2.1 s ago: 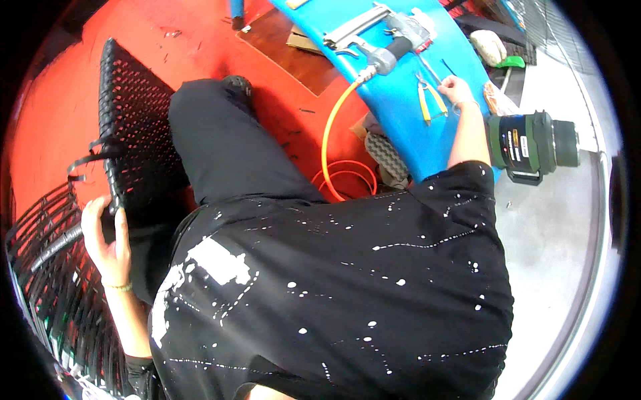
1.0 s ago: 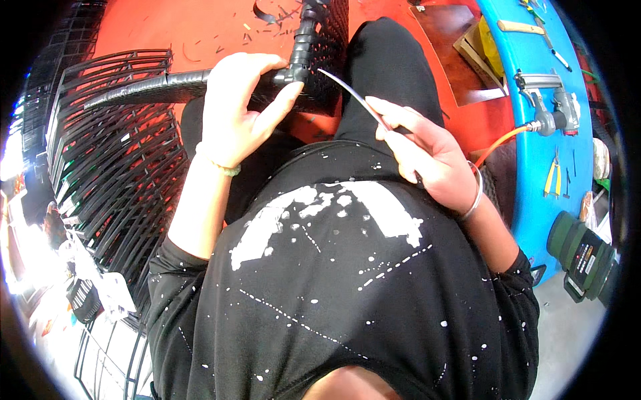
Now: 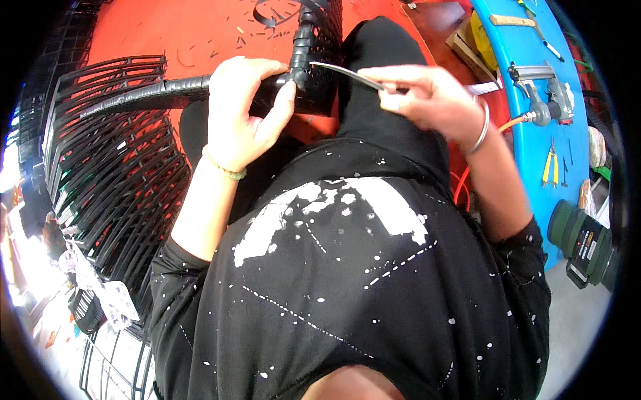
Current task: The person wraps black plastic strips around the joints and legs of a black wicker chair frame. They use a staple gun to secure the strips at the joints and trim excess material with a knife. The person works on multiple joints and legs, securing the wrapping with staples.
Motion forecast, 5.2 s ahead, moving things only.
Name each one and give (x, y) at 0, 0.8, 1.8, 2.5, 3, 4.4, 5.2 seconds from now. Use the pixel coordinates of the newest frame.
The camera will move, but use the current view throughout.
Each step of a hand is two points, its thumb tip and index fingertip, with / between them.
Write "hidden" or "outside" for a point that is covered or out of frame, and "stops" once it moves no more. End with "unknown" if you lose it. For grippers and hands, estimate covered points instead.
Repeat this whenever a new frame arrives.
black wicker chair frame: (307, 66) (303, 72) (298, 83) (295, 83) (294, 86) (305, 76) (295, 108)
curved metal knife tool: (363, 79) (368, 71) (360, 86) (356, 93) (346, 83) (364, 70) (346, 89)
left hand: (285, 87)/(285, 70) (279, 107)/(279, 88) (222, 76)/(223, 88) (220, 73)/(224, 88) (219, 80)/(220, 95) (235, 73)/(231, 89) (247, 89)/(243, 96)
right hand: (386, 102)/(359, 78) (388, 69)/(359, 66) (374, 98)/(398, 89) (357, 107)/(383, 108) (347, 104)/(370, 92) (364, 80)/(399, 72) (354, 98)/(390, 67)

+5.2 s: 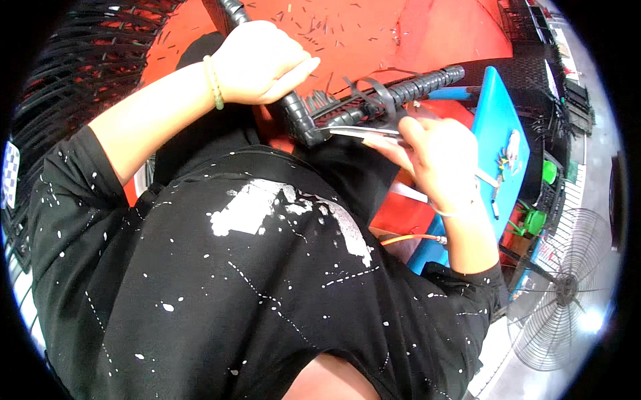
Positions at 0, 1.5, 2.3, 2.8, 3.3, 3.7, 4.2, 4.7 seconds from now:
black wicker chair frame: (320, 112) (351, 112) stops
curved metal knife tool: (373, 133) (396, 168) (376, 130) (378, 129) (375, 123) (379, 127) stops
left hand: (305, 67)/(290, 66) (337, 132)/(364, 106) (320, 115)/(349, 96) (320, 114)/(350, 97) (318, 118)/(353, 101) (317, 117)/(352, 101) (321, 119)/(355, 95) (317, 119)/(347, 95)
right hand: (372, 142)/(412, 145) (356, 175)/(382, 150) (334, 136)/(363, 124) stops

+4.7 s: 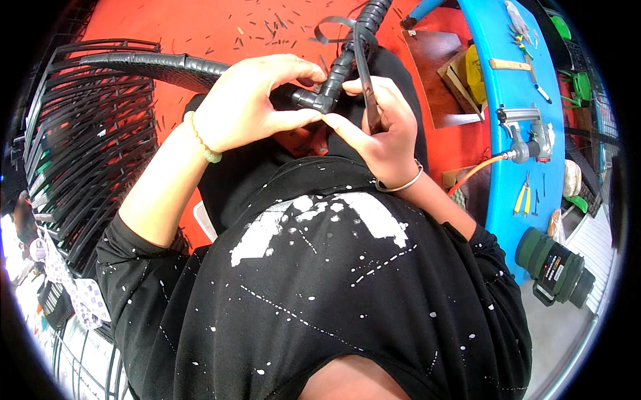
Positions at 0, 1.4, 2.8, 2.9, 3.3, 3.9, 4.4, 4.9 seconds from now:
black wicker chair frame: (332, 86) (324, 101) (327, 82) (329, 80) (326, 79) (328, 80) (331, 81) (332, 74)
curved metal knife tool: (367, 82) (361, 100) (348, 95) (350, 92) (346, 91) (351, 87) (365, 84) (330, 106)
left hand: (304, 116)/(313, 78) (301, 134)/(312, 93) (299, 118)/(326, 91) (299, 117)/(327, 89) (300, 116)/(326, 90) (307, 117)/(320, 80) (308, 118)/(320, 70) (305, 117)/(318, 69)
right hand: (328, 123)/(348, 92) (323, 134)/(335, 104) (325, 128)/(330, 102) (323, 125)/(334, 100) (321, 125)/(335, 99) (321, 126)/(332, 97) (328, 117)/(347, 92) (314, 147)/(342, 83)

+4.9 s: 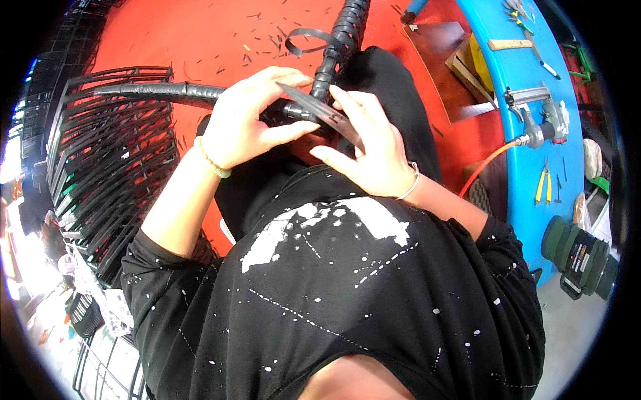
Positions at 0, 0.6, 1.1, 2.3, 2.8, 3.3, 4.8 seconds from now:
black wicker chair frame: (322, 82) (326, 75) (323, 90) (319, 94) (317, 90) (319, 95) (324, 92)
curved metal knife tool: (325, 113) (331, 103) (355, 94) (343, 103) (337, 93) (343, 92) (352, 95)
right hand: (317, 154)/(334, 89) (313, 147)/(337, 89) (321, 135)/(338, 98) (324, 137)/(333, 93) (318, 136)/(331, 90) (316, 136)/(329, 97) (330, 130)/(342, 89)

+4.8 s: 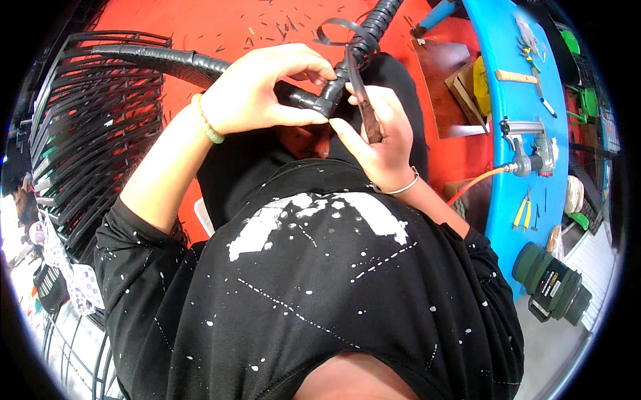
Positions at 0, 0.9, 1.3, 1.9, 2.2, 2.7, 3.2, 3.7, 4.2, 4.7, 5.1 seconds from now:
black wicker chair frame: (335, 88) (336, 89) (336, 89) (336, 91) (336, 89) (338, 88) (334, 93) (337, 86) (333, 88) (326, 83) (326, 73)
curved metal knife tool: (362, 96) (371, 90) (372, 84) (382, 88) (387, 90) (387, 85) (386, 89) (390, 85) (418, 88) (509, 96) (544, 166)
left hand: (317, 117)/(327, 76) (316, 119)/(329, 67) (313, 120)/(329, 68) (313, 122)/(327, 74) (315, 121)/(333, 70) (316, 120)/(335, 60) (312, 130)/(335, 65) (317, 118)/(332, 63) (327, 127)/(338, 66) (324, 103)/(313, 58) (316, 84)/(278, 75)
right hand: (332, 127)/(354, 89) (343, 120)/(355, 79) (336, 125)/(352, 89) (338, 124)/(354, 84) (338, 125)/(353, 84) (343, 115)/(360, 78) (346, 120)/(355, 83) (350, 115)/(358, 80) (372, 108)/(384, 77) (472, 98)/(484, 86) (532, 166)/(546, 165)

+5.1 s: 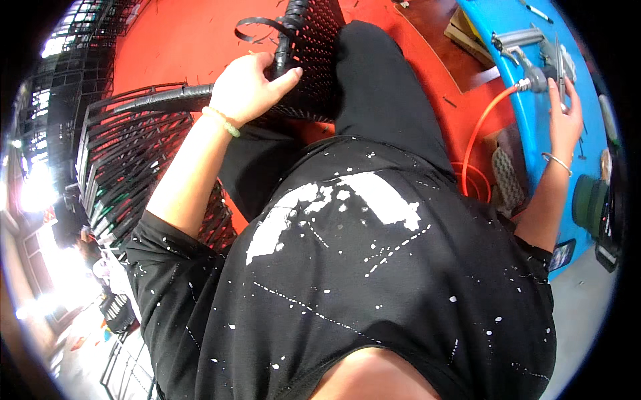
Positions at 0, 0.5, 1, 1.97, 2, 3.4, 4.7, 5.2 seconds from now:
black wicker chair frame: (306, 62) (254, 57) (184, 60) (182, 57) (184, 59) (183, 54) (184, 28) (224, 51)
curved metal knife tool: (561, 75) (568, 117) (564, 134) (574, 157) (574, 157) hidden hidden hidden
left hand: (299, 74)/(268, 80) (176, 42)/(178, 44) (91, 117)/(94, 106) (37, 150)/(42, 132) (37, 162)/(41, 144) (72, 221)/(100, 190) (160, 168)/(161, 153) (209, 139)/(206, 137)
right hand: (551, 80)/(564, 75) (565, 127)/(576, 126) (563, 149)/(567, 149) outside/(369, 5) outside/(372, 3) (368, 13)/(358, 27) unknown

